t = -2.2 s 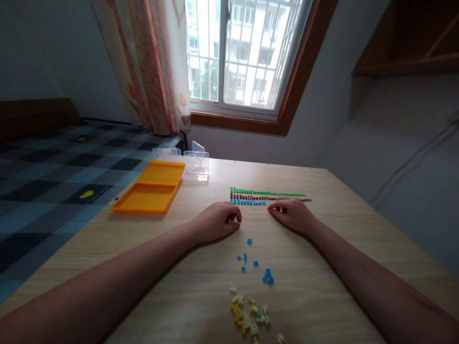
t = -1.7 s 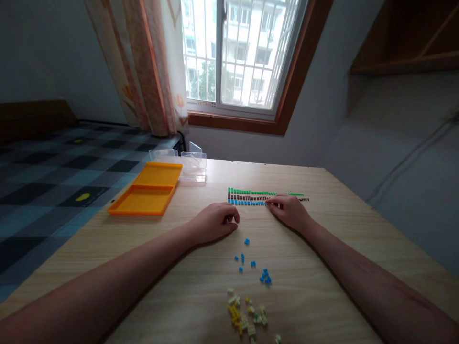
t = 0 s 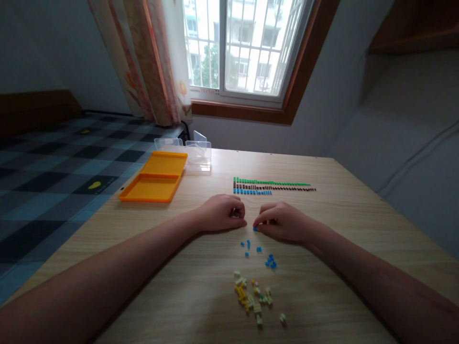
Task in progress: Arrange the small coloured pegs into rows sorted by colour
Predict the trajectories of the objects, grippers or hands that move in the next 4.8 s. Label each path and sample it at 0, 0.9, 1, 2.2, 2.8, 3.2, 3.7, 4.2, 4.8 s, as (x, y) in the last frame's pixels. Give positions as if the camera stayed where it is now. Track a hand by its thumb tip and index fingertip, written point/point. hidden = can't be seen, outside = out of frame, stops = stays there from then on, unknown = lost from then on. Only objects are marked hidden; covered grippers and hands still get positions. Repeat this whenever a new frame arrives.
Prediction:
small blue peg: (255, 228) (280, 201) (279, 201) (274, 192) stops
right hand: (259, 228)/(254, 231) (284, 199)/(280, 200) (284, 197)/(279, 197) (277, 193)/(272, 195) (276, 193)/(272, 195) (276, 194)/(272, 195) (276, 194)/(271, 195) (277, 193)/(272, 194) (266, 230)/(256, 234)

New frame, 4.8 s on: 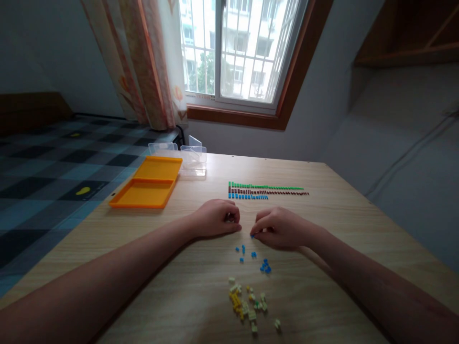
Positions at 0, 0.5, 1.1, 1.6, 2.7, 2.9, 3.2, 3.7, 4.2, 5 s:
small blue peg: (253, 237) (258, 228) (274, 206) (271, 199) stops
small blue peg: (243, 247) (243, 247) (243, 247) (243, 247) (243, 247) (243, 247) (243, 247) (245, 248) (246, 243) (251, 230)
left hand: (239, 228)/(234, 226) (239, 228)/(234, 227) (239, 228)/(234, 227) (240, 228)/(233, 227) (240, 227)/(234, 227) (241, 229)/(233, 228) (238, 244)/(229, 236) (239, 249)/(240, 246) (237, 254)/(242, 252) (239, 233)/(242, 236)
right hand: (261, 235)/(251, 239) (264, 228)/(259, 231) (277, 207)/(274, 210) (276, 200)/(272, 202) (272, 198)/(268, 200) (273, 198)/(268, 199) (259, 221)/(258, 224) (252, 247)/(244, 251) (255, 244)/(249, 249) (255, 233)/(255, 235)

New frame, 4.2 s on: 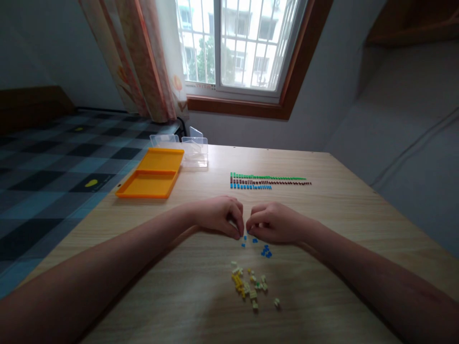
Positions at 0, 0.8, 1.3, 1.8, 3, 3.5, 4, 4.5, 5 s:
small blue peg: (239, 237) hidden hidden hidden (243, 210) stops
small blue peg: (247, 230) (252, 218) (249, 215) stops
small blue peg: hidden hidden hidden hidden (275, 238) (278, 228) (274, 223) (276, 223) (274, 188)
left hand: (238, 240)/(243, 239) (240, 221)/(243, 224) (244, 210)/(243, 214) (242, 208)/(243, 210) stops
right hand: (256, 231)/(250, 236) (255, 221)/(256, 223) (252, 217)/(251, 219) (253, 218)/(251, 215) (274, 238)/(274, 242) (279, 230)/(278, 235) (282, 227)/(271, 227) (278, 228)/(276, 229) (275, 192)/(273, 194)

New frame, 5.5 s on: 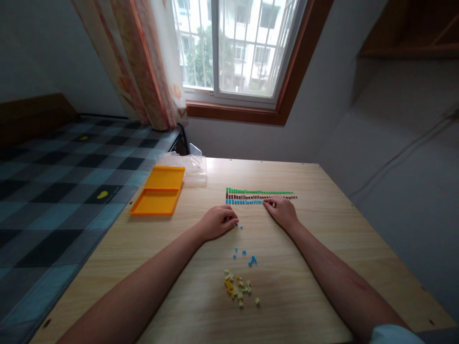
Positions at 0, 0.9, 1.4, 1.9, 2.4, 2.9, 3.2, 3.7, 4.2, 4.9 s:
small blue peg: (236, 250) (236, 250) (236, 250) (236, 250) (237, 250) (237, 249) (237, 247) (237, 227) hidden hidden
left hand: (237, 221)/(237, 224) (232, 224)/(235, 224) (236, 231)/(232, 227) (237, 250)/(232, 236) (239, 249)/(241, 250) (238, 253)/(238, 252) (236, 248)/(238, 248) (234, 230)/(237, 232) (235, 243)/(236, 243) (235, 254)/(238, 256)
right hand: (266, 202)/(263, 203) (248, 231)/(245, 234) (249, 240)/(249, 241) (246, 253)/(253, 246) (247, 253)/(242, 254) (247, 253)/(243, 255) (249, 251)/(247, 253) (252, 240)/(251, 242) (250, 236)/(250, 237) (247, 251)/(247, 255)

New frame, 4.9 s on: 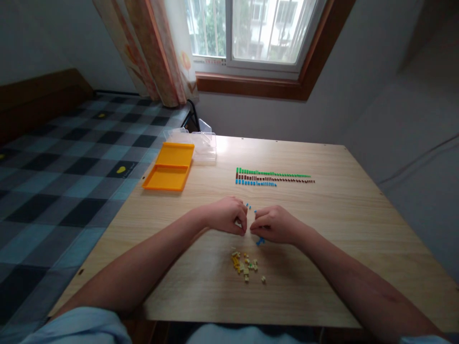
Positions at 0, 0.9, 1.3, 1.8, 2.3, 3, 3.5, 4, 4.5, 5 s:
small blue peg: (243, 234) (250, 221) (250, 219) (248, 216) stops
small blue peg: (252, 232) (254, 222) (254, 222) (254, 222) (254, 222) (254, 222) (254, 222) (253, 215) stops
small blue peg: hidden hidden hidden (265, 236) (265, 236) (265, 236) (265, 236) (265, 236) (265, 235) (270, 207)
left hand: (241, 232)/(244, 235) (247, 220)/(248, 222) (250, 219)/(246, 219) (251, 215)/(239, 216) (235, 185)/(231, 201) (250, 216)/(247, 212) (247, 219)/(249, 220) (248, 214)/(250, 214) (251, 218)/(238, 215) (249, 200)/(236, 211)
right hand: (254, 231)/(253, 234) (260, 232)/(262, 230) (265, 237)/(269, 234) (270, 233)/(274, 230) (265, 229)/(272, 228) (266, 231)/(270, 229) (259, 223)/(267, 224) (257, 214)/(269, 220) (266, 233)/(271, 230) (275, 205)/(269, 208)

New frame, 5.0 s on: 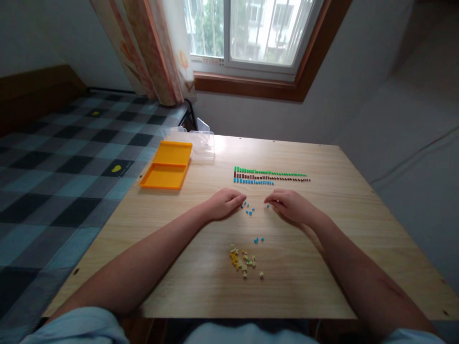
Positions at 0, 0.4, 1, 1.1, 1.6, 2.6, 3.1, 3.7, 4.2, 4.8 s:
small blue peg: (247, 204) (247, 204) (247, 204) (247, 204) (247, 204) (247, 204) (246, 206) (279, 193) (278, 183) (277, 183)
small blue peg: (268, 205) (267, 205) (266, 204) (266, 204) (267, 203) (275, 184) stops
left hand: (247, 198)/(234, 209) (246, 197)/(235, 209) (245, 197)/(233, 208) (245, 197)/(233, 208) (245, 197)/(233, 208) (242, 196)/(236, 205) (235, 202)/(246, 204) stops
right hand: (272, 203)/(266, 206) (270, 208)/(272, 209) (272, 201)/(269, 204) (272, 202)/(268, 202) (272, 201)/(269, 204) (276, 186)/(273, 185) (253, 209)/(248, 208) (281, 194)/(280, 196) (281, 185)/(278, 184) (280, 185)/(276, 184)

